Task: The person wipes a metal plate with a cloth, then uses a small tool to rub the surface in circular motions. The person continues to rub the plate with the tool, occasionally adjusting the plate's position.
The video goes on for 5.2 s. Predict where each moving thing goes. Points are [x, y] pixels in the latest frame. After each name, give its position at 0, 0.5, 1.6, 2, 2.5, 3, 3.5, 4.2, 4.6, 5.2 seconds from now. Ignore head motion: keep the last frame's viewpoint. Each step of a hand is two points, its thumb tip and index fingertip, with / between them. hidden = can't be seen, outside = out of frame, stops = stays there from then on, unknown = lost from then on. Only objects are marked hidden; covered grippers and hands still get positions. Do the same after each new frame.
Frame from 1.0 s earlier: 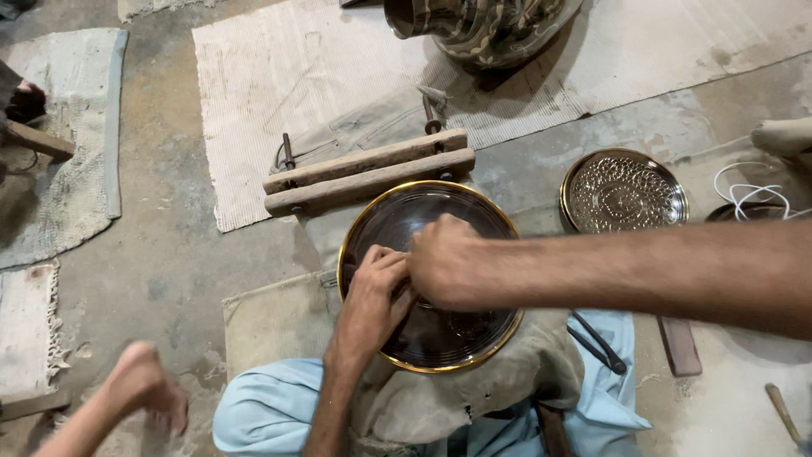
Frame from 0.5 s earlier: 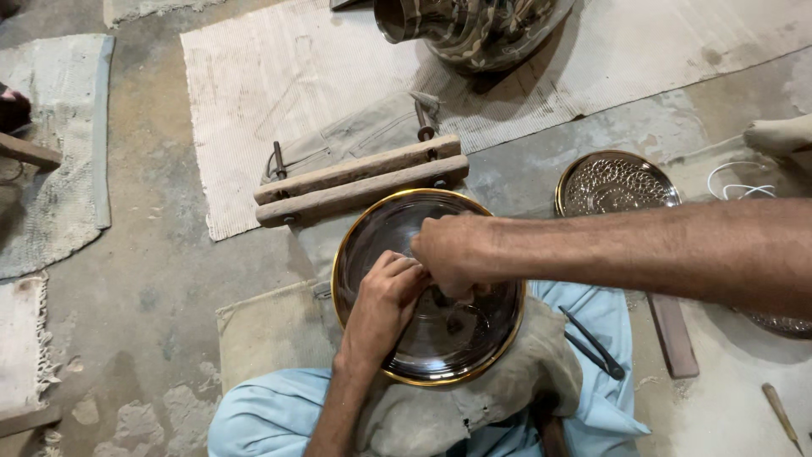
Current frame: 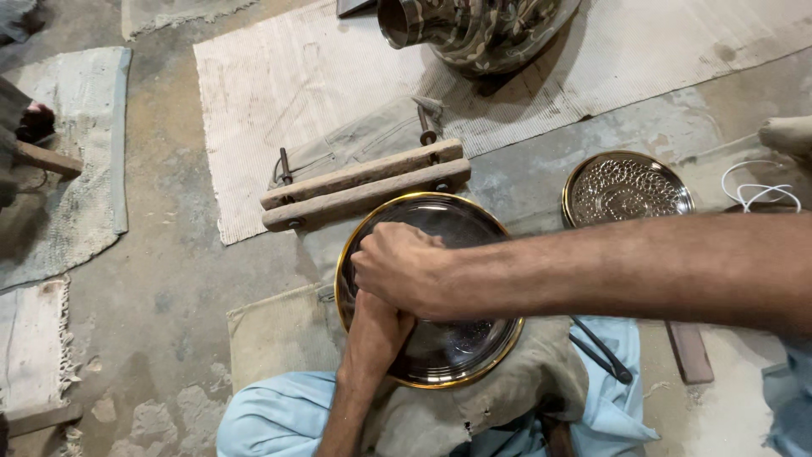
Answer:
small dark metal scribing tool: hidden [397, 260] [427, 232] [426, 231] [426, 232] [427, 231] [416, 234] hidden hidden hidden
left hand: [411, 304]/[413, 287] [418, 288]/[417, 278] [424, 282]/[424, 270] [424, 281]/[424, 270] [424, 282]/[424, 269] [422, 283]/[424, 271] [424, 283]/[427, 269] [426, 289]/[425, 281] [415, 305]/[419, 286] [355, 280]/[340, 258]
right hand: [423, 276]/[418, 266] [392, 283]/[391, 265] [405, 228]/[441, 251] [405, 230]/[440, 253] [404, 232]/[443, 254] [407, 231]/[443, 255] [394, 240]/[429, 260] [440, 267]/[429, 263] [451, 308]/[456, 303] [437, 331]/[439, 319]

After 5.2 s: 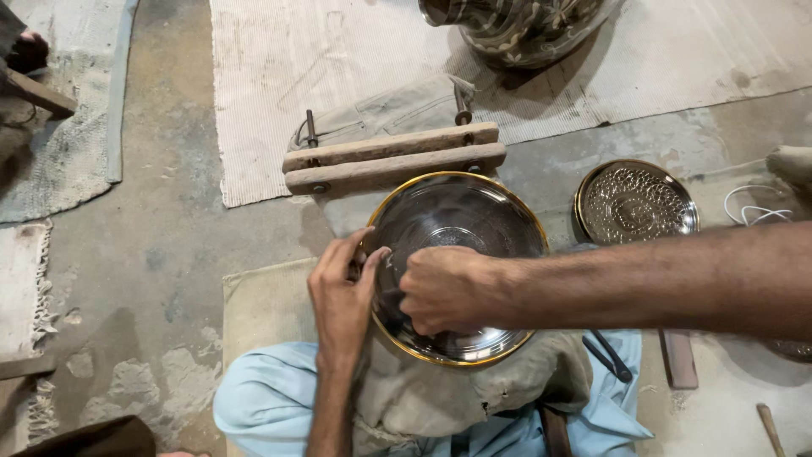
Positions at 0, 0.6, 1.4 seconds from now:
small dark metal scribing tool: hidden [430, 256] [454, 249]
right hand: [461, 312]/[463, 300] [438, 225]/[444, 227] [481, 222]/[483, 221]

